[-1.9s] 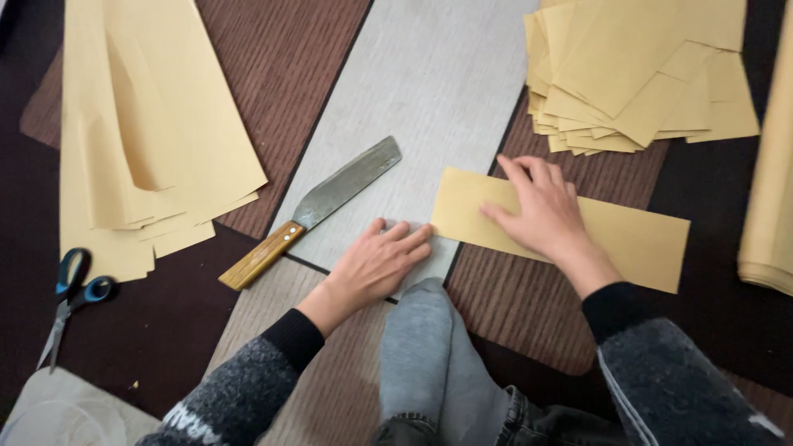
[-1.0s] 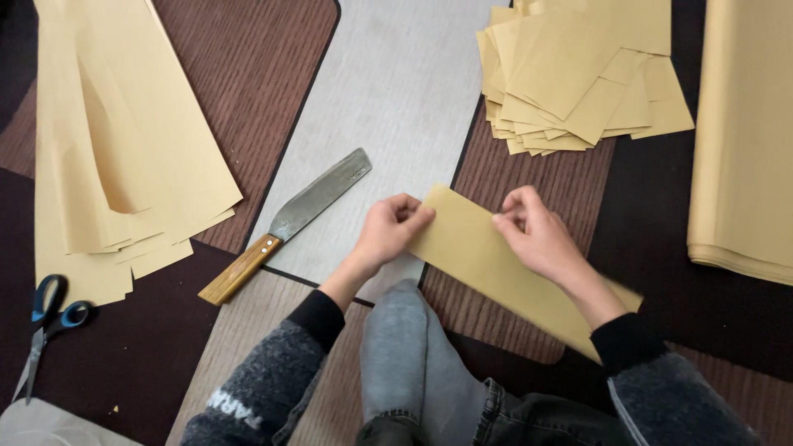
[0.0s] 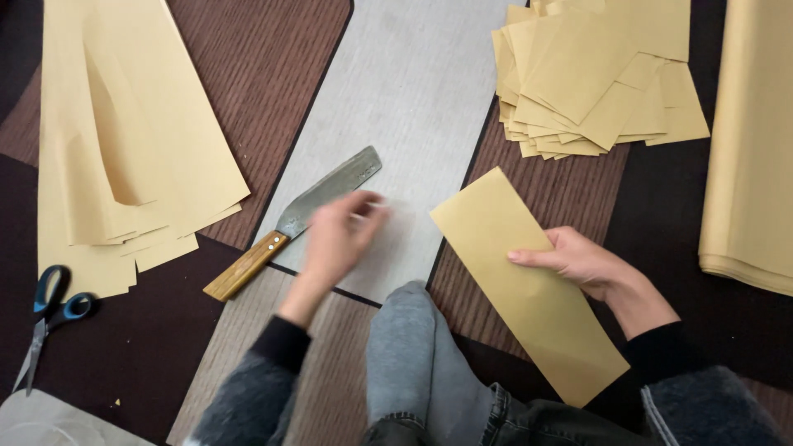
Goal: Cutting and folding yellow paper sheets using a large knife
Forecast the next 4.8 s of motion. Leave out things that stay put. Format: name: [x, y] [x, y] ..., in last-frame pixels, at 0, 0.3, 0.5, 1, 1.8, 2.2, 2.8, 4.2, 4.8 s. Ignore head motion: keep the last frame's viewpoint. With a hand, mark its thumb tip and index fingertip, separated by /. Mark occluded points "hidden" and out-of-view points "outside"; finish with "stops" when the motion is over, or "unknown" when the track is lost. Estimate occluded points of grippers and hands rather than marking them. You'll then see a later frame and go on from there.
large knife with wooden handle: [296, 219] [295, 219] [298, 216] [379, 215] [394, 217] [435, 212] [409, 212] [433, 216] [382, 216]
folded yellow paper strip: [528, 285] [539, 281] [542, 278] [562, 271] [554, 267] [532, 267] [540, 268] [531, 269] [548, 273]
left hand: [383, 213]/[379, 201] [292, 249]/[260, 215] [293, 248]/[273, 217] [367, 250]/[348, 222] [380, 251]/[365, 223] [418, 243]/[405, 213] [395, 240]/[382, 213] [413, 246]/[403, 217] [369, 248]/[358, 219]
right hand: [512, 263]/[519, 264] [533, 253]/[532, 257] [544, 245]/[541, 249] [570, 235]/[566, 240] [555, 238]/[553, 241] [531, 245]/[534, 249] [536, 247]/[541, 250] [527, 251]/[533, 254] [542, 251]/[548, 255]

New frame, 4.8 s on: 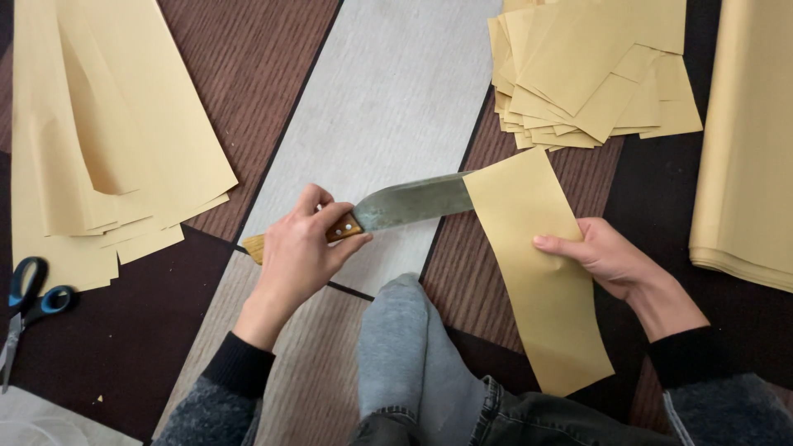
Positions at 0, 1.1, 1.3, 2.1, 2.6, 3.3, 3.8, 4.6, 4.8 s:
large knife with wooden handle: [377, 211] [430, 211] [432, 209] [431, 212] [395, 208] [391, 205] [435, 208] [341, 165] [306, 169]
folded yellow paper strip: [541, 269] [521, 269] [520, 270] [518, 275] [546, 273] [544, 278] [523, 282] [545, 270] [538, 263]
left hand: [363, 243]/[351, 214] [410, 240]/[400, 208] [410, 237]/[402, 206] [413, 236]/[402, 207] [379, 229]/[366, 204] [372, 235]/[363, 203] [412, 237]/[406, 203] [337, 200]/[312, 178] [310, 201]/[284, 185]
right hand: [535, 247]/[541, 251] [516, 256]/[525, 260] [514, 260]/[523, 262] [518, 265]/[516, 270] [549, 259]/[548, 266] [540, 267]/[551, 270] [518, 273]/[530, 277] [516, 254]/[530, 243] [512, 234]/[523, 227]

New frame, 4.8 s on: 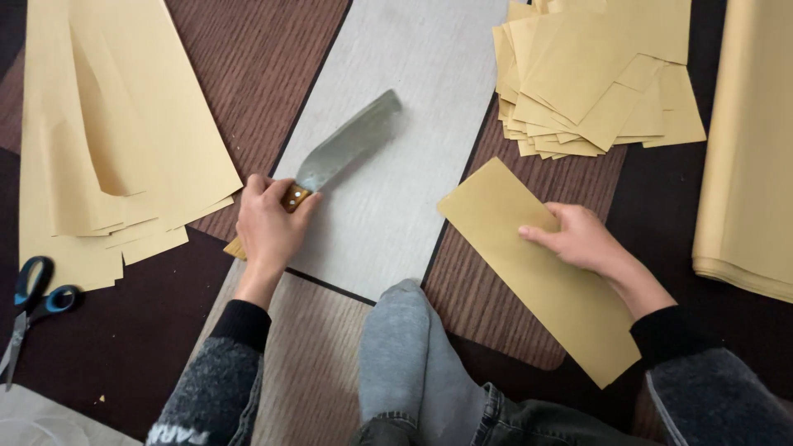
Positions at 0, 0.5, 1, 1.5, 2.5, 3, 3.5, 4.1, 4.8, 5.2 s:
folded yellow paper strip: [545, 269] [560, 222] [483, 226] [406, 193] [449, 195] [468, 205] stops
left hand: [319, 203]/[294, 186] [342, 186]/[308, 149] [433, 172]/[434, 184] [322, 164]/[327, 156] [473, 249]/[471, 196] [419, 217]/[429, 177] stops
right hand: [519, 240]/[531, 233] [558, 192]/[561, 192] [491, 214]/[490, 209] [513, 219]/[510, 221] [501, 198]/[498, 205] [512, 205]/[515, 217] stops

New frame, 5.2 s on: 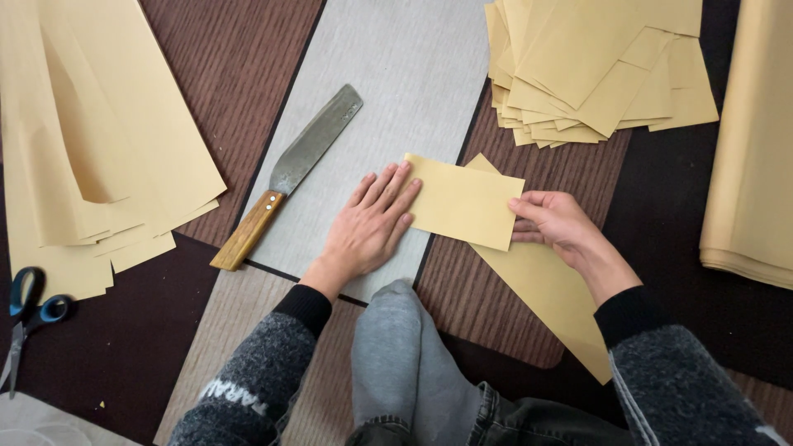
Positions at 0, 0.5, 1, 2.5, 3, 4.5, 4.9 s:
left hand: [412, 216]/[422, 179] [413, 217]/[423, 180] [415, 218]/[423, 180] [407, 244]/[415, 204] [409, 246]/[415, 205] [383, 244]/[397, 229] [381, 259]/[394, 244]
right hand: [512, 202]/[514, 211] [512, 203]/[514, 211] [515, 180]/[531, 186] [417, 185]/[412, 166] [419, 181]/[411, 164] [423, 181]/[409, 158] [424, 181]/[410, 157]

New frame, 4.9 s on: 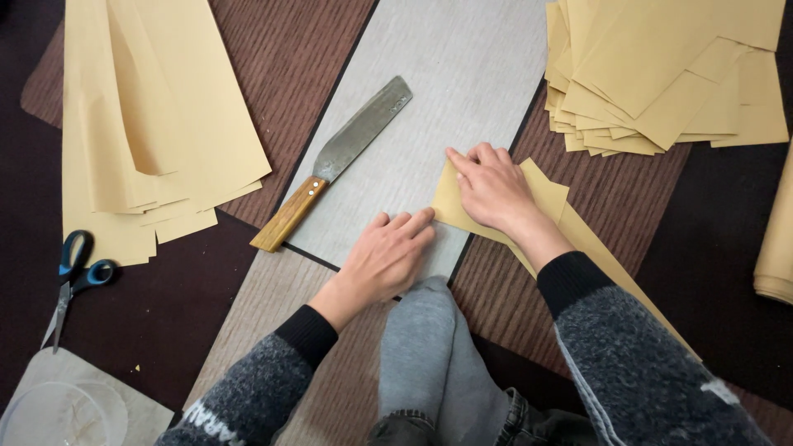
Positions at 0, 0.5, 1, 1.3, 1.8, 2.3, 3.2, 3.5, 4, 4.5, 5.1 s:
large knife with wooden handle: [332, 162] [332, 162] [332, 162] [332, 162] [332, 162] [332, 162] [362, 149] [385, 170] [392, 183] [393, 186] [440, 190]
folded yellow paper strip: [501, 201] [495, 198] [494, 200] [531, 201] [535, 199] [526, 205] [571, 209] [594, 205] [600, 204] [595, 206] [545, 220]
left hand: [414, 254]/[428, 239] [417, 245]/[425, 230] [441, 204]/[424, 200] [476, 191]/[471, 186] [468, 158]/[470, 153] [451, 160]/[456, 176] [367, 192]/[342, 162] [387, 206]/[362, 188] [391, 220]/[370, 199] [392, 223]/[372, 202] [438, 222]/[419, 199]
right hand: [463, 179]/[450, 153] [497, 188]/[512, 145] [490, 224]/[514, 177] [523, 216]/[567, 144] [549, 221]/[552, 232] [543, 223]/[546, 235] [586, 222]/[571, 233] [604, 219]/[591, 234] [611, 219]/[594, 232] [608, 220]/[592, 233] [556, 233]/[560, 247]

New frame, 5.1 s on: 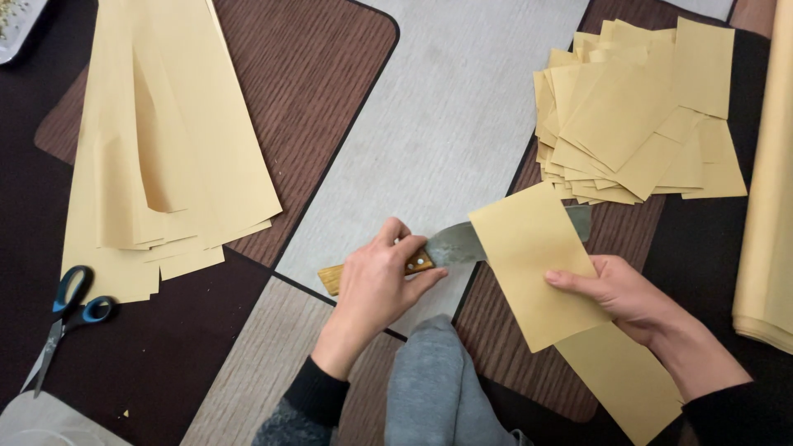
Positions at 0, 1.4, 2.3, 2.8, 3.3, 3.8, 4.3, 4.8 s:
large knife with wooden handle: [454, 247] [432, 245] [438, 243] [473, 253] [431, 242] [477, 252] [437, 244] [473, 251]
folded yellow paper strip: [540, 265] [572, 279] [566, 281] [550, 282] [575, 284] [545, 293] [581, 290] [555, 303]
left hand: [442, 271]/[423, 247] [419, 269]/[404, 241] [427, 266]/[413, 240] [458, 272]/[444, 247] [417, 267]/[403, 239] [462, 275]/[448, 244] [423, 267]/[407, 241] [457, 272]/[442, 245]
right hand: [552, 279]/[555, 291] [583, 293]/[583, 305] [577, 297]/[579, 308] [562, 297]/[560, 304] [588, 301]/[588, 312] [560, 309]/[559, 318] [593, 305]/[593, 315] [570, 317]/[571, 326]

